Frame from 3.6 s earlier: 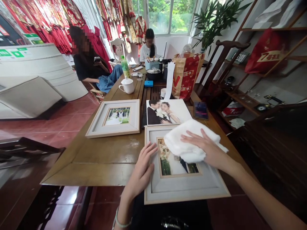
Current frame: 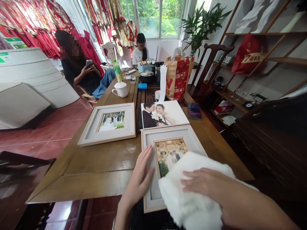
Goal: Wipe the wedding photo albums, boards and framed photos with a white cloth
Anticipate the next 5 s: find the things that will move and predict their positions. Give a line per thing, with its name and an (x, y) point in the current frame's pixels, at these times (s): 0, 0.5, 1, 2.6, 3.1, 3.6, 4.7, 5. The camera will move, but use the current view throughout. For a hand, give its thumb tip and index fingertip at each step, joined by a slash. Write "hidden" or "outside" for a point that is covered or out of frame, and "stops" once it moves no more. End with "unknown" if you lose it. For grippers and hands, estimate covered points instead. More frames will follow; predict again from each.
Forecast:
white cloth: (197, 190) (178, 153) (195, 146) hidden (189, 142) (186, 182) (166, 134) (187, 134)
left hand: (152, 167)/(153, 149) (150, 166)/(152, 149) (152, 167)/(153, 149) (151, 167)/(157, 152) stops
right hand: (213, 203)/(182, 193) (192, 171)/(163, 155) (205, 160)/(181, 149) unknown

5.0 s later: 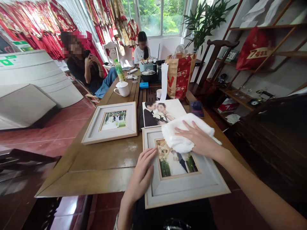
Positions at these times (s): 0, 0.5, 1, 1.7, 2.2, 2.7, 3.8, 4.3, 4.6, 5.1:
white cloth: (188, 132) (187, 133) (186, 134) (185, 189) (170, 137) (198, 146) (196, 185) (183, 137) (185, 136) (187, 134)

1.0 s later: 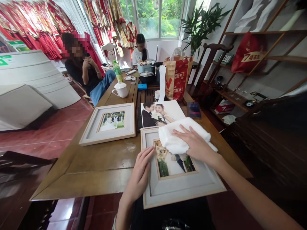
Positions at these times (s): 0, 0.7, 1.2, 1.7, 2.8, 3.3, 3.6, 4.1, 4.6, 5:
white cloth: (184, 135) (183, 188) (169, 138) (195, 146) (193, 184) (181, 137) (183, 136) (185, 135) (183, 184) (181, 181)
right hand: (189, 150)/(171, 137) (200, 207)/(168, 193) (177, 149)/(156, 140) (209, 162)/(181, 150) (213, 212)/(182, 191) (187, 151)/(169, 136) unknown

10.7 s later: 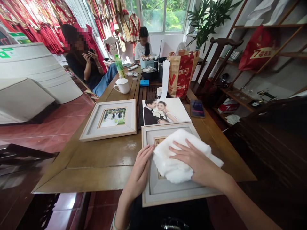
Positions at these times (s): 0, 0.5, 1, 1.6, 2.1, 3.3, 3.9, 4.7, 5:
white cloth: (183, 155) (185, 189) (188, 136) (182, 140) (159, 131) (207, 152) (173, 190) (194, 131) (212, 183)
right hand: (191, 171)/(169, 161) (194, 208)/(172, 200) (186, 145)/(172, 137) (188, 148)/(167, 145) (163, 141)/(147, 136) (214, 169)/(191, 153) (176, 217)/(148, 201) (193, 141)/(177, 126) (223, 200)/(195, 180)

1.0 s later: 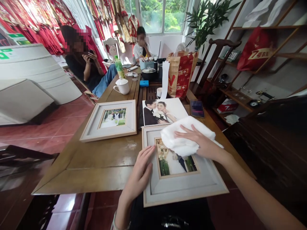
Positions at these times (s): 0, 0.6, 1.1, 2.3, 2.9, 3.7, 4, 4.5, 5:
white cloth: (188, 135) (181, 140) (159, 131) (206, 151) (174, 189) (194, 131) (212, 182) (198, 131) (211, 177)
right hand: (186, 145)/(172, 137) (188, 148)/(167, 145) (163, 141)/(147, 136) (214, 168)/(191, 153) (177, 217)/(149, 201) (192, 141)/(177, 126) (223, 199)/(196, 179) (199, 142)/(184, 128) (221, 191)/(193, 172)

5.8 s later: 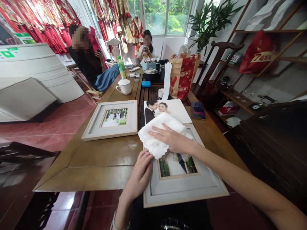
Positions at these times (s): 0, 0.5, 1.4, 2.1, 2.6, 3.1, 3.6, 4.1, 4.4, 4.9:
white cloth: (161, 134) (193, 132) (190, 134) (192, 184) (178, 193) (178, 136) (189, 192) (199, 133) (214, 182) (192, 134)
left hand: (151, 164)/(159, 155) (153, 162)/(161, 153) (151, 161)/(162, 155) (150, 161)/(158, 149) stops
right hand: (169, 144)/(150, 136) (197, 145)/(177, 134) (191, 147)/(175, 131) (205, 197)/(177, 184) (196, 229)/(160, 208) (184, 147)/(165, 134) (209, 219)/(168, 199) (198, 144)/(182, 128) (236, 199)/(192, 173) (190, 145)/(178, 133)

